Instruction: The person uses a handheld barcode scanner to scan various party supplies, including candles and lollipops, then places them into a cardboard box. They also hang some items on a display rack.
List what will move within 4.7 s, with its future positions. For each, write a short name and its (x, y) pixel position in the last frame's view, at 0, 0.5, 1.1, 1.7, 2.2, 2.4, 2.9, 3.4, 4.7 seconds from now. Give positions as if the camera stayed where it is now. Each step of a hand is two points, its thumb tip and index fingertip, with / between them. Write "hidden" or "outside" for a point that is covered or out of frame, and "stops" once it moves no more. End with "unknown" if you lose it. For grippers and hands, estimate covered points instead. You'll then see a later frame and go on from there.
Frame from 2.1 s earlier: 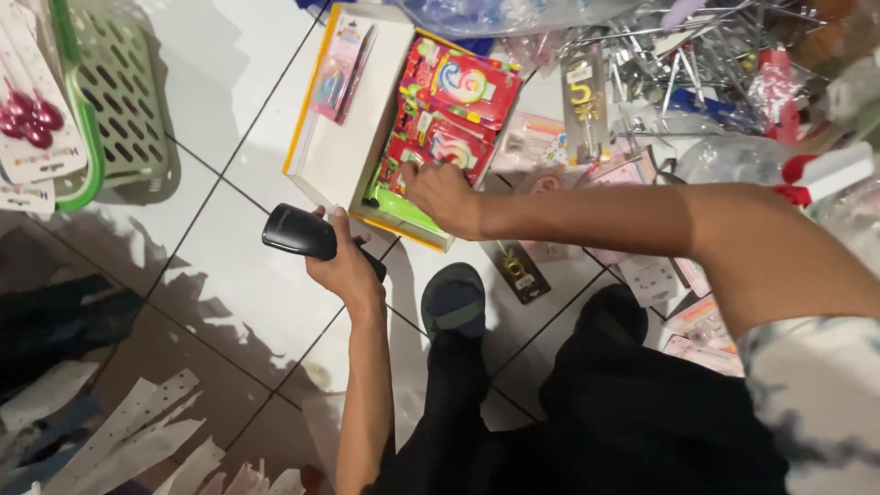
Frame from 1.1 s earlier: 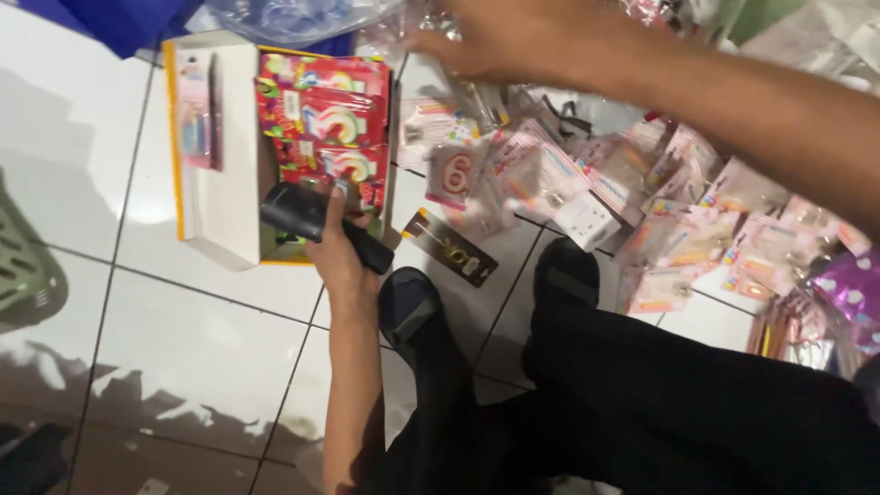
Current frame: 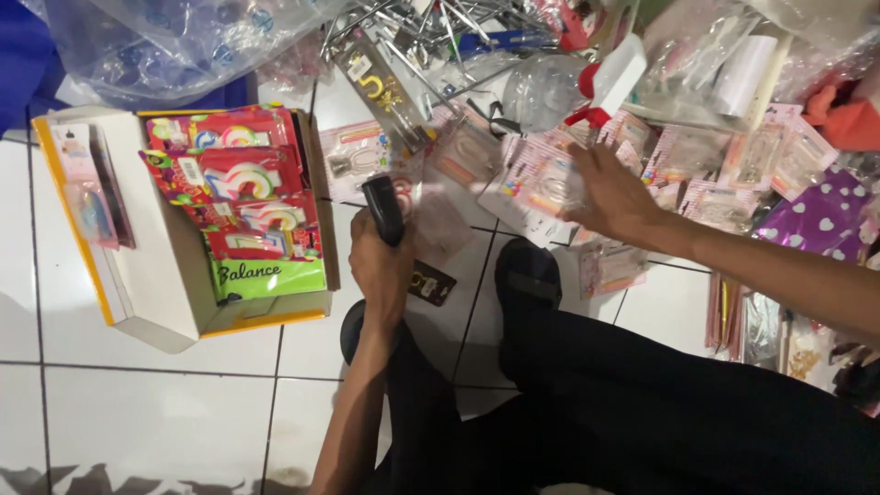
black handheld barcode scanner: (385, 210) (362, 214) (365, 228) (351, 238) (303, 273) (277, 293) (263, 317) (269, 297) (274, 288)
gold candle pack with dark card: (428, 285) (428, 285) (428, 285) (400, 292) (378, 274) (363, 246) (182, 239) (108, 313) (108, 313)
gold number 5 candle pack: (381, 94) (381, 94) (381, 94) (381, 94) (381, 94) (381, 94) (381, 94) (403, 104) (118, 246)
red number 6 candle pack: (406, 193) (406, 193) (401, 209) (421, 205) stops
left hand: (410, 220)/(388, 201) (399, 223)/(384, 226) (397, 237)/(383, 240) (374, 242)/(357, 238) (345, 255)/(329, 248) (307, 262)/(284, 257) (274, 281)/(261, 274) (289, 265)/(276, 263) (299, 263)/(294, 259)
right hand: (568, 215)/(573, 147) (472, 232)/(465, 199) (411, 217)/(433, 195) (404, 278)/(385, 241) (394, 271)/(366, 236) (395, 247)/(381, 185) (215, 209)/(221, 162) (365, 39)/(367, 20) (174, 266)/(163, 216)

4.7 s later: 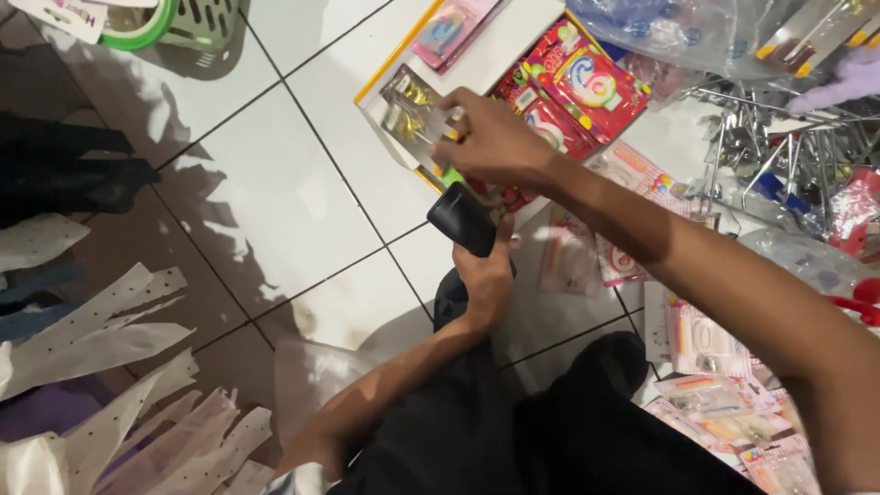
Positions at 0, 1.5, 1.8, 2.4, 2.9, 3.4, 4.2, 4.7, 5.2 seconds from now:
black handheld barcode scanner: (465, 223) (532, 241) (540, 243) (536, 244) (549, 242) (554, 237) (549, 242) (553, 267) (536, 263)
gold number 5 candle pack: (424, 104) (399, 116) stops
gold candle pack with barcode label: (804, 34) hidden hidden hidden (811, 48) (396, 138) (352, 146) (322, 123) (322, 123)
gold candle pack with yellow end: hidden hidden hidden hidden hidden hidden (326, 29) outside (390, 79)
left hand: (508, 219)/(495, 213) (563, 262)/(558, 248) (558, 259)/(543, 227) (552, 260)/(539, 241) (553, 269)/(544, 243) (561, 264)/(547, 237) (556, 268)/(538, 235) (549, 298)/(551, 265) (537, 295)/(532, 265)
right hand: (436, 150)/(448, 107) (654, 262)/(685, 225) (633, 248)/(661, 210) unknown

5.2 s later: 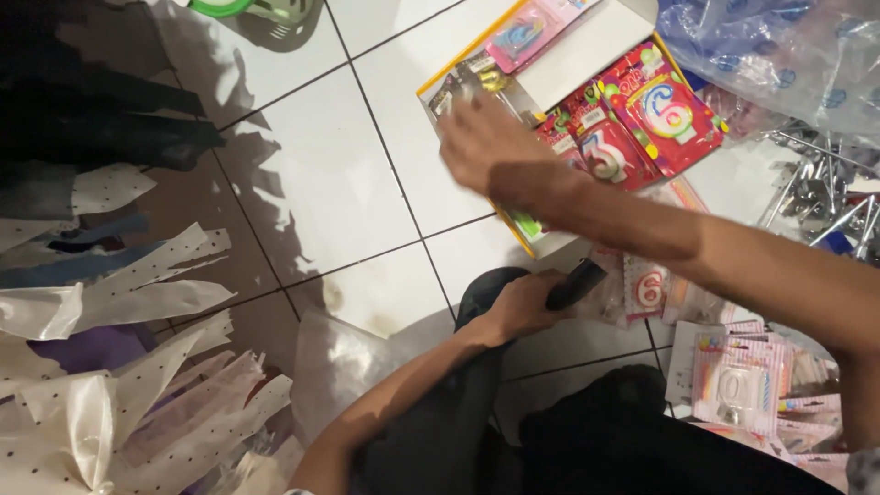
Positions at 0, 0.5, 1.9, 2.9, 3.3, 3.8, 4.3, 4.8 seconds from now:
black handheld barcode scanner: (575, 285) (564, 280) (559, 294) (497, 272) (443, 258) (450, 253) (509, 284) (527, 277)
gold BOY lettering candle pack: hidden hidden outside (359, 19) (374, 16) (587, 132) (630, 265) (630, 265)
pink number 0 candle pack: (737, 385) (737, 385) (737, 385) (737, 385) (737, 385) (737, 385) (737, 385) (705, 384)
left hand: (572, 316)/(569, 286) (567, 310)/(563, 283) (552, 320)/(560, 285) (524, 289)/(522, 261) (486, 273)/(479, 260) (491, 250)/(474, 232) (554, 295)/(534, 273) (578, 287)/(562, 264)
right hand: (478, 150)/(465, 134) (514, 127)/(508, 104) outside (398, 84)/(389, 57) (397, 53)/(393, 9) (584, 184)/(574, 109) (713, 287)/(701, 259) (743, 420)/(782, 378)

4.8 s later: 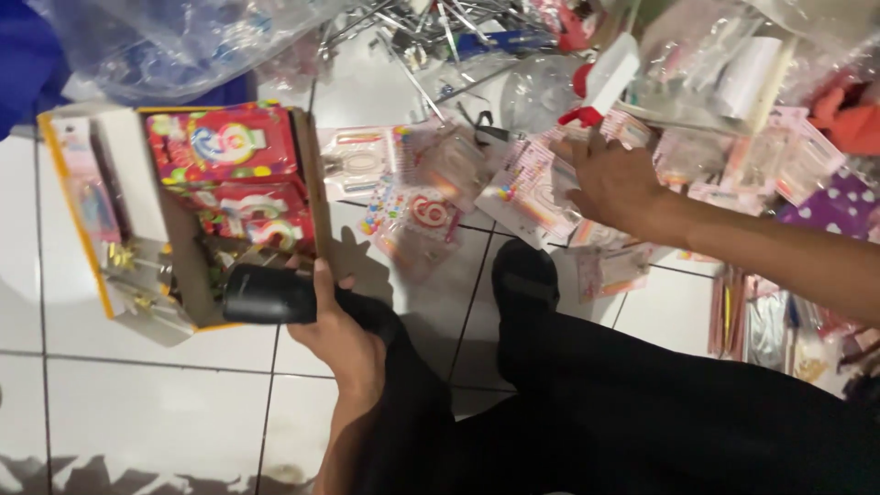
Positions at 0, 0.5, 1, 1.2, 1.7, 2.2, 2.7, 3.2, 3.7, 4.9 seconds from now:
black handheld barcode scanner: (279, 296) (294, 286) (307, 277) (301, 280) (302, 277) (312, 272) (277, 293) (333, 248) (332, 247) (250, 50)
yellow cardboard box with lid: (186, 220) (186, 220) (186, 220) (186, 220) (186, 220) (186, 220) (186, 220) (186, 220) (186, 220) (139, 206)
pink number 0 candle pack: (540, 190) (517, 187) (504, 193) (503, 204) (518, 209) (518, 209) (518, 209) (518, 209) (518, 209) hidden
left hand: (321, 263)/(308, 249) (346, 265)/(327, 252) (357, 267)/(339, 255) (353, 269)/(334, 255) (356, 270)/(339, 255) (361, 263)/(340, 249) (326, 281)/(301, 263) (384, 240)/(363, 230) (377, 243)/(353, 229) (165, 274)/(134, 274)
right hand: (570, 198)/(569, 141) (530, 209)/(529, 171) (499, 224)/(518, 172) (500, 235)/(510, 187) (557, 225)/(533, 192) (481, 270)/(473, 255) (508, 387)/(483, 366) (436, 380)/(408, 346) (415, 329)/(388, 278) (265, 86)/(273, 55)

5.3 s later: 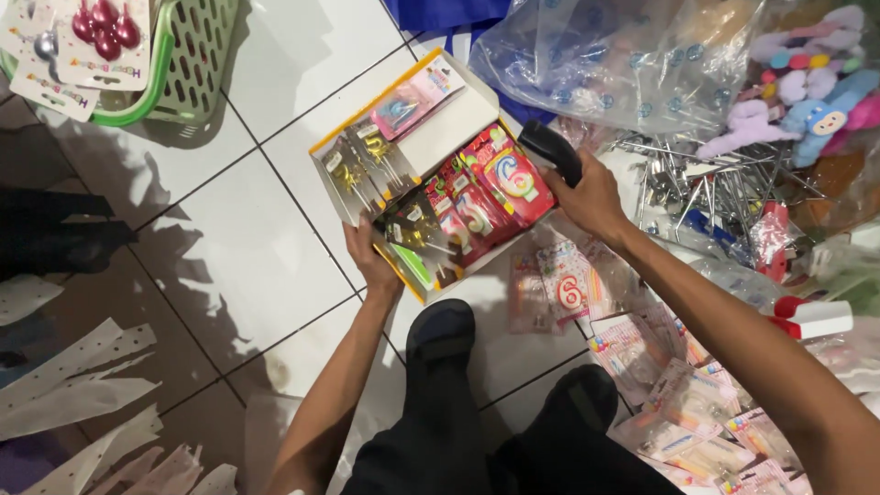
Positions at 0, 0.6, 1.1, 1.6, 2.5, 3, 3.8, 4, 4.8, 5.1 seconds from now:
black handheld barcode scanner: (553, 151) (546, 158) (551, 161) (604, 129) outside hidden hidden hidden hidden hidden
yellow cardboard box with lid: (433, 173) (438, 179) (437, 179) (452, 141) hidden hidden hidden hidden hidden hidden
left hand: (358, 218)/(365, 203) (344, 223)/(386, 205) (350, 219)/(375, 207) (321, 180)/(356, 162) (852, 196)/(664, 216) unknown
right hand: (543, 172)/(564, 174) (536, 175)/(541, 189) (538, 177)/(535, 189) (583, 154)/(591, 171) unknown

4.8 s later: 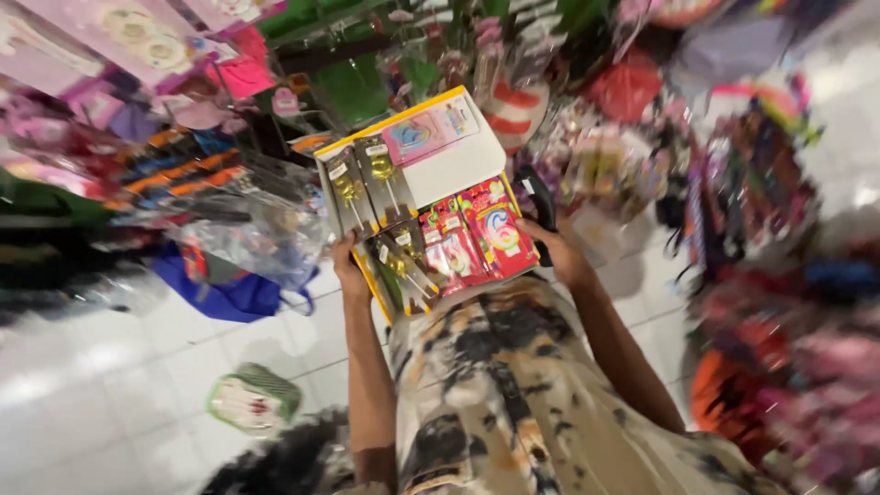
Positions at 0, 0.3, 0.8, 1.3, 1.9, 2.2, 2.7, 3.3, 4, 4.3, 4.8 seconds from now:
black handheld barcode scanner: (538, 203) (555, 148) (557, 60) outside outside outside outside (535, 3) (519, 46) (510, 43) (537, 57)
yellow cardboard box with lid: (424, 203) (441, 169) (446, 88) (426, 36) (405, 23) (409, 39) (419, 15) stops
gold BOY lettering candle pack: (407, 264) (407, 264) (407, 264) (407, 264) (407, 264) (407, 264) (407, 264) (407, 264) (399, 59) (414, 50) (434, 99)
left hand: (345, 235)/(359, 229) (369, 205)/(380, 199) (382, 129)/(388, 121) (363, 75)/(360, 69) (348, 51)/(344, 48) (353, 64)/(355, 65) (394, 92)/(361, 104) (433, 89)/(401, 62) (423, 84)/(421, 55) (429, 63)/(430, 46) (385, 85)/(377, 98)
right hand: (522, 224)/(515, 218) (543, 168)/(536, 159) (545, 82)/(546, 87) (522, 3)/(509, 10) outside outside outside (516, 28)/(529, 24) (504, 70)/(514, 68) (498, 68)/(506, 60) (505, 89)/(526, 89)

